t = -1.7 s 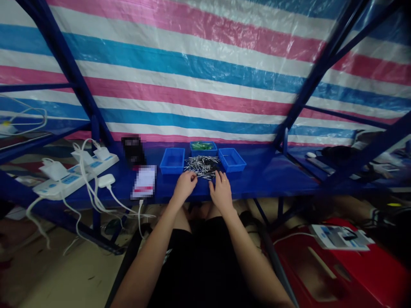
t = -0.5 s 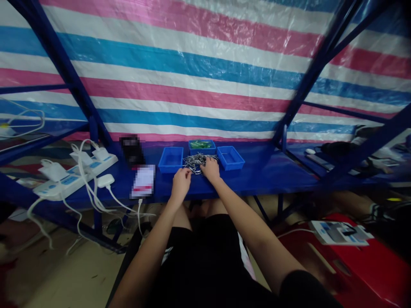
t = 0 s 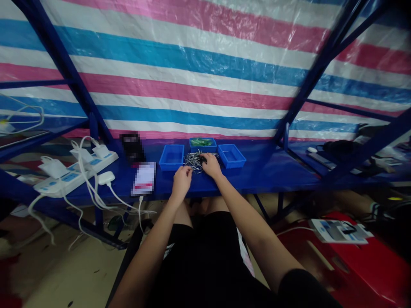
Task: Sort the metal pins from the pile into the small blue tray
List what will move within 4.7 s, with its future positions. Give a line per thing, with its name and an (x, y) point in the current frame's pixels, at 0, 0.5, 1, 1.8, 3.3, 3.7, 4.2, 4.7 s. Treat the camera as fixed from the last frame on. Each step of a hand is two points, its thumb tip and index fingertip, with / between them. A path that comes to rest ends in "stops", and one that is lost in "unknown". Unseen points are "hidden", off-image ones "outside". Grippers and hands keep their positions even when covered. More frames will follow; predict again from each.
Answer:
left hand: (191, 170)/(193, 170) (190, 169)/(192, 169) (185, 167)/(185, 164) (191, 169)/(192, 166) (188, 167)/(188, 166) (188, 167)/(189, 166) (190, 169)/(192, 168) (200, 175)/(203, 176)
right hand: (205, 162)/(200, 155) (210, 160)/(213, 153) (190, 166)/(205, 153) (208, 162)/(201, 155) (200, 169)/(212, 154) (202, 162)/(207, 156) (203, 162)/(203, 157) (223, 153)/(226, 148)

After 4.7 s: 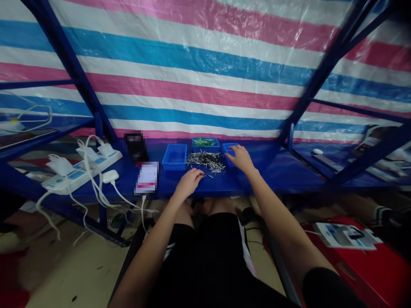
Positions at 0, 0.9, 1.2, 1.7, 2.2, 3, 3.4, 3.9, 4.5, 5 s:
right hand: (226, 154)/(228, 148) (229, 159)/(230, 163) (228, 164)/(232, 161) (233, 160)/(235, 162) (235, 163)/(237, 165) (217, 179)/(218, 178) (210, 173)/(212, 171) (211, 170)/(213, 167) (209, 174)/(206, 176) (206, 179)/(204, 180)

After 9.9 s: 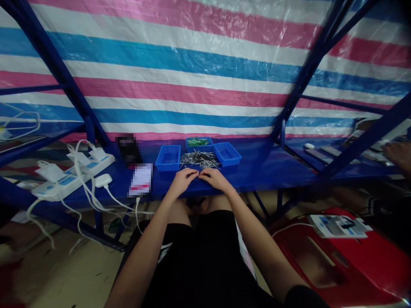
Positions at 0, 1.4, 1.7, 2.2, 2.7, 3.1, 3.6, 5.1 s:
right hand: (200, 177)/(199, 178) (204, 170)/(203, 171) (205, 169)/(204, 173) (205, 170)/(203, 170) (201, 176)/(199, 177) (201, 175)/(199, 170) (204, 170)/(203, 174) (203, 175)/(201, 173)

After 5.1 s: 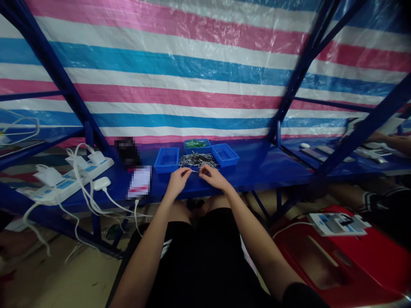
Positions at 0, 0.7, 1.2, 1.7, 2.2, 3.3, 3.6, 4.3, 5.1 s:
left hand: (191, 171)/(192, 171) (191, 171)/(191, 170) (192, 172)/(193, 172) (192, 172)/(193, 172) (192, 172)/(194, 172) (195, 175)/(196, 175) (197, 177)/(198, 176) (198, 178)/(199, 179) (197, 176)/(198, 176)
right hand: (201, 175)/(199, 174) (203, 170)/(202, 160) (206, 172)/(200, 170) (205, 174)/(204, 172) (205, 172)/(204, 172) (200, 175)/(198, 173) (198, 177)/(197, 177) (200, 175)/(198, 175) (198, 179)/(197, 180)

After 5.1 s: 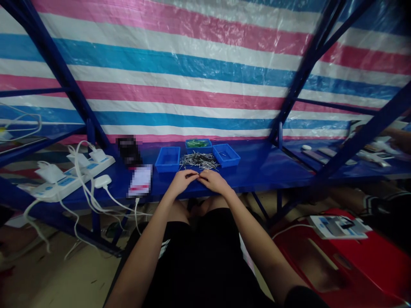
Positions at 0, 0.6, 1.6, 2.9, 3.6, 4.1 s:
right hand: (199, 179)/(198, 180) (201, 177)/(199, 179) (200, 180)/(199, 180) (200, 179)/(198, 180) (202, 174)/(200, 175) (223, 154)/(225, 150)

